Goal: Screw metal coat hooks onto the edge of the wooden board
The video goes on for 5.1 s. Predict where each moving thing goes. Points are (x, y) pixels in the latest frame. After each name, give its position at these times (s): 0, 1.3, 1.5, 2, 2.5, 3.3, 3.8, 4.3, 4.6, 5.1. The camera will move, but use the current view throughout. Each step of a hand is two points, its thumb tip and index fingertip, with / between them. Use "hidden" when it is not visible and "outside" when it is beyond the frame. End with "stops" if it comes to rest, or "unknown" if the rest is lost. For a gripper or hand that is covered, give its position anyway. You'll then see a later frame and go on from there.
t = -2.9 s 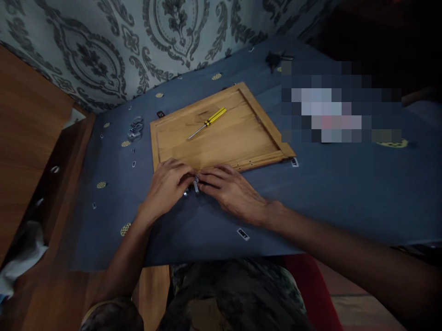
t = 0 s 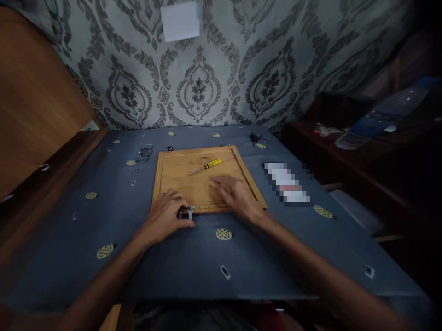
yellow and black screwdriver: (208, 165) (211, 179) (208, 180) (201, 185) (205, 191) (204, 192) (195, 189) (190, 190) (187, 192) (200, 187)
right hand: (217, 191)/(203, 186) (203, 173)/(218, 178) (198, 177)/(213, 183) (199, 181)/(206, 191) (203, 188)/(207, 196) (200, 189)/(206, 198) (182, 189)/(194, 185) (176, 196)/(191, 188) (176, 199)/(184, 191) (189, 183)/(208, 185)

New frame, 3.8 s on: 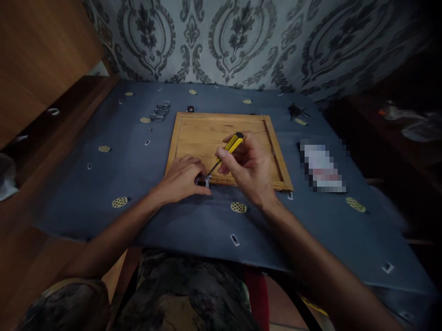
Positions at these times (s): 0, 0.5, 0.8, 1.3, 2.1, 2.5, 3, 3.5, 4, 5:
yellow and black screwdriver: (225, 154) (219, 154) (216, 155) (236, 150) (227, 156) (227, 157) (226, 156) (217, 156) (215, 152) (225, 154)
right hand: (213, 150)/(224, 149) (205, 156)/(219, 152) (205, 159)/(211, 154) (227, 142)/(245, 150) (219, 150)/(234, 156) (216, 151)/(234, 157) (217, 154)/(231, 155) (209, 159)/(213, 154) (206, 154)/(210, 146) (213, 152)/(231, 154)

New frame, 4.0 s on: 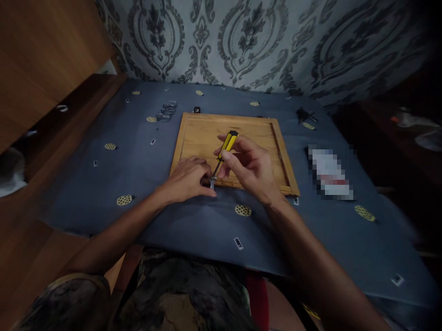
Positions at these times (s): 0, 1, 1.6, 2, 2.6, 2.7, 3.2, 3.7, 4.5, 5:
yellow and black screwdriver: (223, 154) (233, 157) (229, 156) (224, 156) (226, 160) (227, 159) (231, 158) (229, 158) stops
right hand: (215, 156)/(218, 148) (221, 154)/(239, 156) (221, 159)/(223, 152) (208, 156)/(226, 156) (213, 164)/(225, 159) (214, 162)/(228, 159) (219, 157)/(236, 158) (218, 161)/(227, 155) (216, 167)/(227, 161) (218, 162)/(221, 156)

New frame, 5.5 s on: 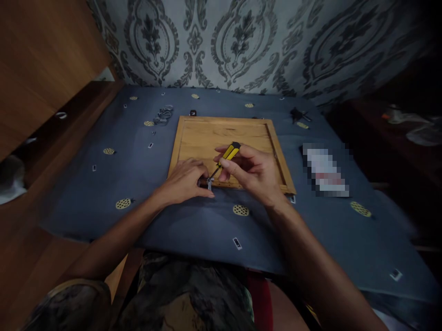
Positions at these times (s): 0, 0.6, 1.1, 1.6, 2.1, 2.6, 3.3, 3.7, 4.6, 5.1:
yellow and black screwdriver: (224, 161) (230, 159) (227, 159) (226, 160) (225, 161) (233, 160) (228, 161) (225, 165) (224, 162) (237, 159)
right hand: (215, 164)/(215, 156) (218, 157)/(231, 158) (214, 159)/(228, 160) (216, 162)/(219, 157) (213, 166)/(222, 160) (220, 157)/(235, 160) (215, 160)/(230, 161) (212, 168)/(225, 164) (215, 166)/(219, 163) (228, 153)/(236, 157)

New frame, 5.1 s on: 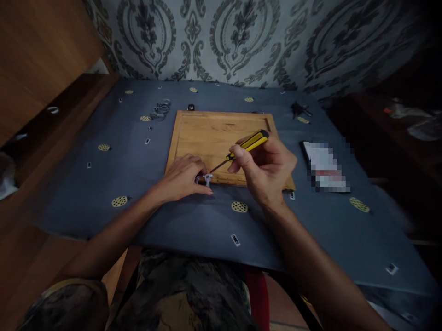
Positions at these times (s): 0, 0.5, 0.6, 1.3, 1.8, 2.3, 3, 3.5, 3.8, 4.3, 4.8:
yellow and black screwdriver: (235, 154) (227, 156) (226, 156) (223, 157) (231, 153) (225, 155) (220, 155) (221, 156) (223, 154) (249, 144) (227, 153)
right hand: (226, 147)/(235, 152) (215, 153)/(230, 157) (214, 153)/(228, 158) (211, 161)/(222, 160) (219, 151)/(235, 159) (213, 155)/(230, 161) (211, 163)/(221, 156) (210, 159)/(228, 163) (210, 158)/(219, 153) (236, 139)/(244, 144) (213, 154)/(224, 157)

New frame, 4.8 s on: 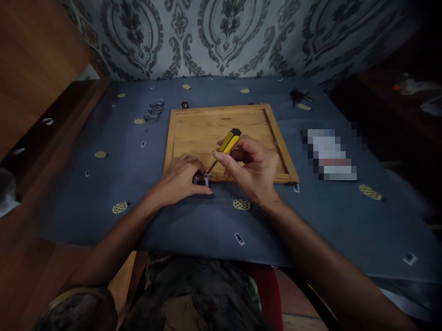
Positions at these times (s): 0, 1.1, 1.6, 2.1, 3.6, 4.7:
right hand: (207, 154)/(220, 155) (204, 158)/(210, 155) (210, 153)/(223, 156) (207, 156)/(218, 158) (203, 165)/(214, 162) (210, 154)/(222, 155)

